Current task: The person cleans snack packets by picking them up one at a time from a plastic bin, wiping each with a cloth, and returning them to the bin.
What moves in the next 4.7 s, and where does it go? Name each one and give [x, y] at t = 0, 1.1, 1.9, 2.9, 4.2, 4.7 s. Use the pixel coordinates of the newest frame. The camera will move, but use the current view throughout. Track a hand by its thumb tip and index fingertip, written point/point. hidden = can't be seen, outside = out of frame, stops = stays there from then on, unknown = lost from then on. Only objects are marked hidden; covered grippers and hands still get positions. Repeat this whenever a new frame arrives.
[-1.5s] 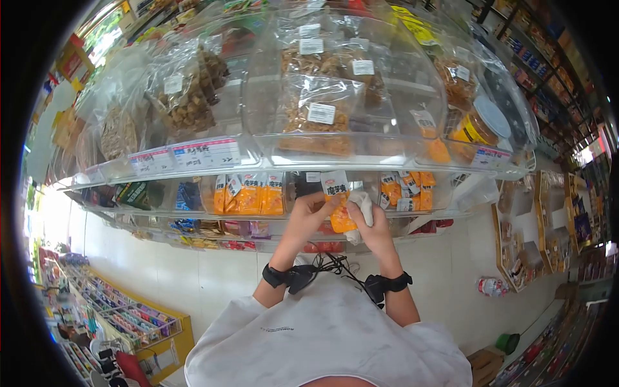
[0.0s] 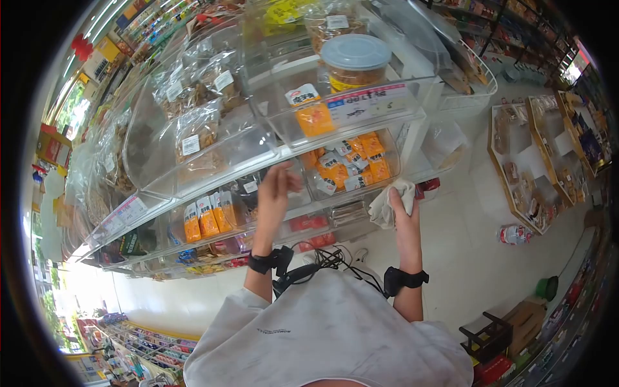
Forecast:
white cloth: [391, 202] [442, 207] [407, 196] [363, 191] [374, 191] [358, 197]
orange and white snack packet: hidden hidden [326, 159] [337, 202] [352, 210] [337, 190]
left hand: [288, 175]/[293, 165] [359, 140]/[355, 142] [330, 158]/[322, 142] [336, 195]/[328, 174] [345, 210]/[347, 208] [332, 192]/[333, 190]
right hand: [396, 189]/[391, 188] [449, 197]/[440, 196] [419, 189]/[408, 187] [353, 185]/[348, 183] [363, 184]/[365, 177] [347, 193]/[349, 189]

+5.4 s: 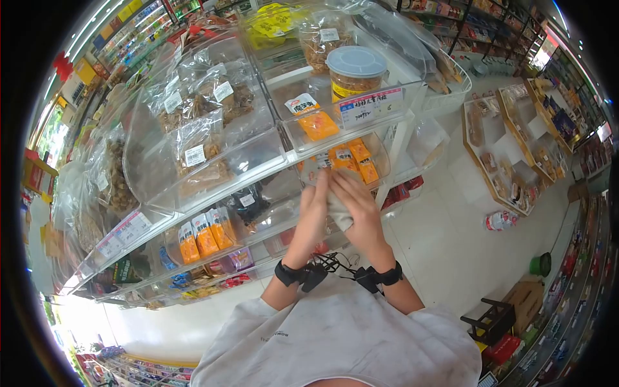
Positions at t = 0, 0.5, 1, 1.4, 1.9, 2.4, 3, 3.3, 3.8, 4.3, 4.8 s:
white cloth: [339, 210] [345, 189] [350, 188] [359, 191] [360, 184] [325, 200] [326, 201] [345, 197] [399, 193] [425, 197] [385, 176]
orange and white snack packet: [322, 170] [324, 179] [327, 180] [321, 182] [336, 206] [307, 230] [202, 236] hidden hidden hidden hidden
orange and white snack packet: hidden hidden hidden hidden hidden hidden hidden hidden hidden [334, 148] [368, 185]
left hand: [319, 176]/[329, 182] [324, 178]/[338, 181] [328, 178]/[332, 184] [318, 182]/[319, 188] [337, 207]/[327, 210] [308, 228]/[300, 228] [206, 224]/[205, 226] [200, 218]/[200, 220] [340, 171]/[338, 160] [350, 162]/[342, 160] [369, 197]/[355, 202]
right hand: [342, 202]/[337, 178] [334, 193]/[340, 170] [338, 192]/[337, 187] [353, 190]/[354, 184] [347, 182]/[348, 176] [317, 206]/[323, 186] [322, 200]/[329, 190] [339, 195]/[344, 185] [400, 188]/[397, 185] [433, 190]/[425, 188] [375, 171]/[371, 163]

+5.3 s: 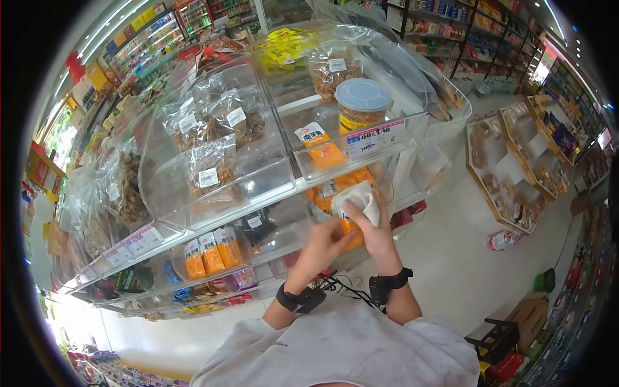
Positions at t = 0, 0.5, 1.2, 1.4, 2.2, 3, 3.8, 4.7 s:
white cloth: [357, 202] [379, 203] [348, 226] [347, 230] [379, 211] [312, 228] [315, 235] [419, 231]
orange and white snack packet: [349, 224] [354, 226] [333, 228] [331, 226] [347, 210] [288, 226] [180, 263] hidden
left hand: [354, 233]/[344, 236] [353, 241]/[344, 238] [318, 209]/[320, 206] [314, 208]/[315, 205] [341, 220]/[335, 216] [285, 230]/[288, 226] [194, 256]/[184, 251] [342, 210]/[346, 192]
right hand: [350, 203]/[354, 192] [367, 193]/[364, 193] [335, 230]/[337, 219] [334, 234]/[334, 223] [362, 207]/[367, 196] [299, 231]/[301, 224] [309, 230]/[312, 227] [425, 223]/[421, 218]

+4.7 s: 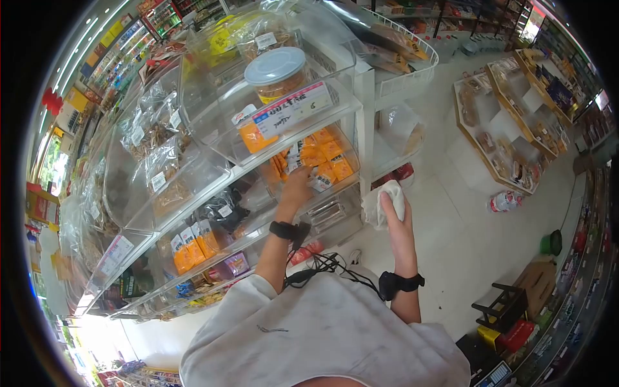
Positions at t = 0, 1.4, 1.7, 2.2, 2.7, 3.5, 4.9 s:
white cloth: [384, 203] [311, 184] [280, 213] [295, 207] [317, 189] [315, 190] [241, 235]
orange and white snack packet: hidden [293, 187] [282, 192] [264, 200] [279, 193] [302, 209] [217, 232]
left hand: [309, 187]/[310, 168] [275, 191]/[275, 181] [267, 181]/[290, 180] [257, 184]/[275, 181] [279, 198]/[283, 194] [309, 206]/[298, 205] [209, 232]/[215, 231]
right hand: [387, 194]/[388, 188] [302, 191]/[305, 178] [286, 213]/[272, 187] [285, 212]/[290, 198] [310, 183]/[309, 179] [303, 188]/[307, 182] [227, 241]/[233, 235]

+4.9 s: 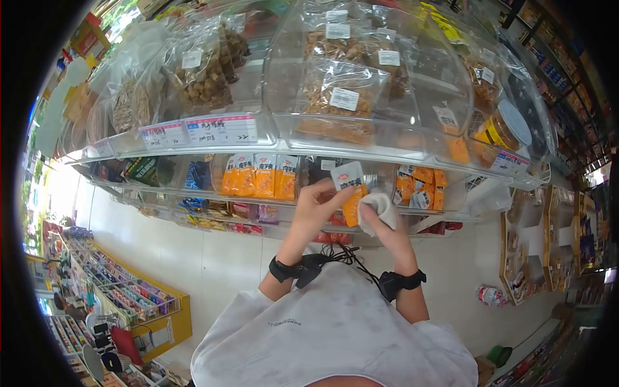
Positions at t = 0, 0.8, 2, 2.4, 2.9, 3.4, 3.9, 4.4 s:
white cloth: [377, 212] [350, 210] [475, 238] [484, 241] [462, 219] [456, 217] [468, 210] [465, 209]
orange and white snack packet: [351, 193] [223, 176] hidden hidden hidden hidden hidden hidden
orange and white snack packet: hidden hidden hidden [412, 164] [456, 206] [450, 205] [453, 219] [450, 227]
left hand: [348, 188]/[349, 190] [231, 168]/[225, 161] [419, 174]/[423, 161] [418, 176]/[416, 170] [455, 202]/[462, 193] [452, 202]/[447, 203] [457, 213]/[453, 214] [449, 228]/[445, 227]
right hand: [363, 210]/[360, 204] [337, 201]/[344, 199] [478, 230]/[473, 225] [488, 233]/[481, 230] [472, 210]/[463, 202] [452, 210]/[445, 210] [488, 205]/[463, 187] [469, 202]/[461, 199]

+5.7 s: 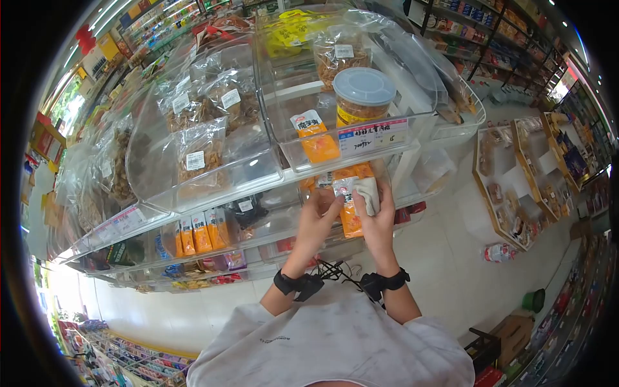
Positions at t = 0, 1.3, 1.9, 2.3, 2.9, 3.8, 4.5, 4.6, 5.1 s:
white cloth: [367, 194] [335, 212] [320, 208] [290, 219] [311, 218] [420, 225] [382, 199] [362, 210] [375, 202]
orange and white snack packet: [349, 207] [310, 191] [294, 204] [223, 215] [197, 232] hidden hidden hidden hidden
left hand: [340, 200]/[333, 198] [311, 186]/[319, 191] [298, 201]/[302, 201] [215, 209]/[216, 208] [202, 216]/[200, 220] [349, 200]/[343, 189] [353, 195]/[354, 176] [347, 190]/[344, 171] [346, 194]/[342, 186]
right hand: [357, 194]/[368, 179] [340, 216]/[336, 196] [309, 209]/[309, 203] [284, 214]/[287, 209] [308, 205]/[313, 200] [429, 218]/[424, 209] [376, 200]/[378, 186] [354, 218]/[353, 203] [366, 201]/[366, 197]

